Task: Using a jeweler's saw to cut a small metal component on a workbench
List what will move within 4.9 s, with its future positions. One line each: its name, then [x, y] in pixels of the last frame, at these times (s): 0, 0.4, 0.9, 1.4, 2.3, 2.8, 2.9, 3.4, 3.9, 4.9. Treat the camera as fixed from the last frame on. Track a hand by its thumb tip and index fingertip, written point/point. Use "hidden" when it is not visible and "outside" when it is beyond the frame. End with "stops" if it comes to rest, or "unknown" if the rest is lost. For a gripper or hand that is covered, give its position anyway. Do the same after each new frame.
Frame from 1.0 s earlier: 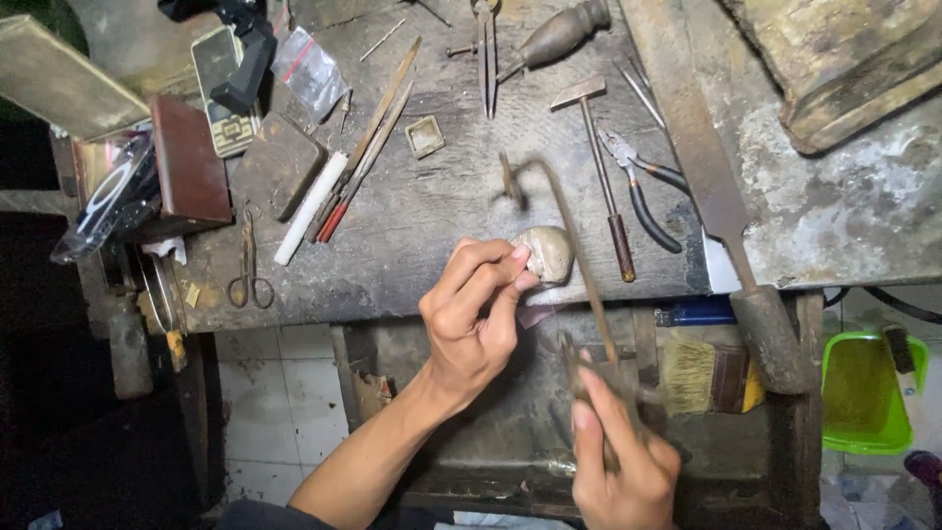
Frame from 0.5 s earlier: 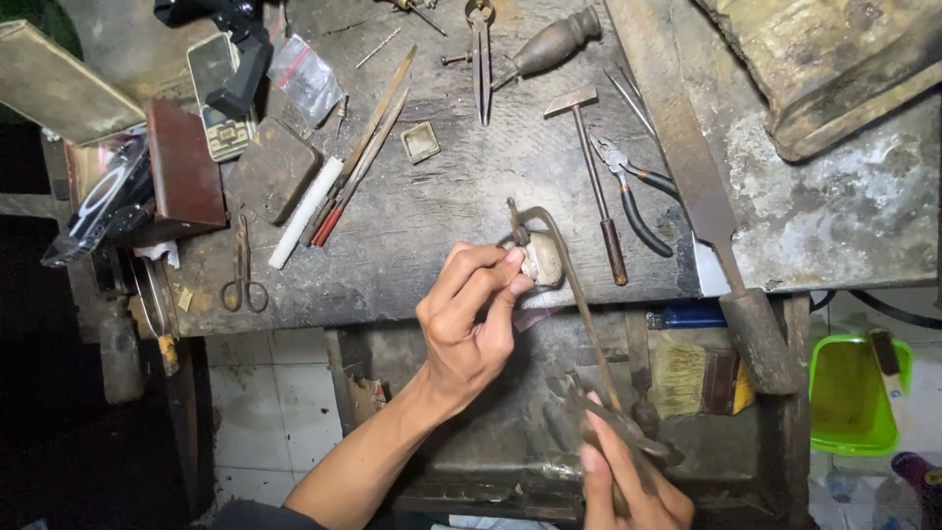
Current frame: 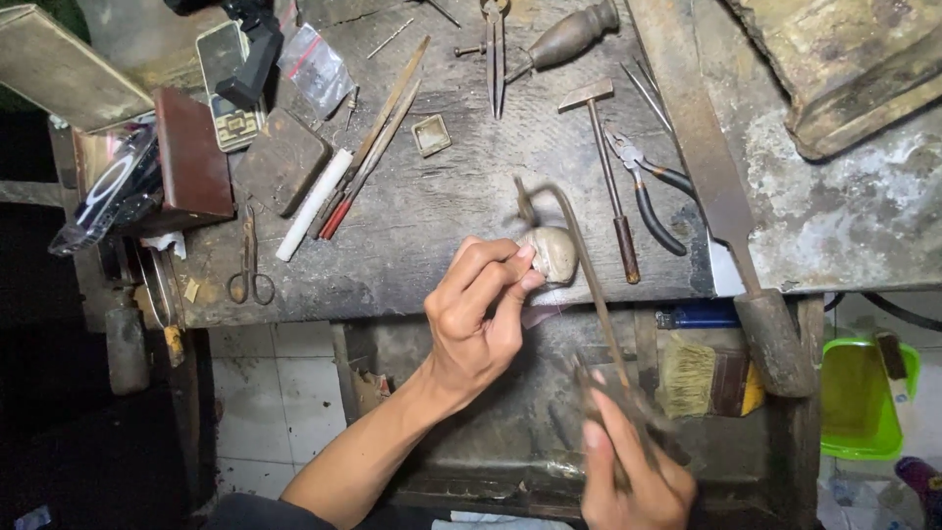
jeweler's saw: [609, 333] [612, 330] [601, 297] [606, 339] [612, 334] [606, 310] [612, 335] [620, 344] [609, 319] [608, 332]
right hand: [597, 418]/[593, 391] [595, 417]/[593, 394] [584, 399]/[585, 366] [588, 421]/[585, 396] [596, 424]/[592, 399] [589, 409]/[588, 375] [600, 433]/[593, 403] [608, 437]/[604, 413] [593, 413]/[597, 387] [599, 421]/[595, 394]

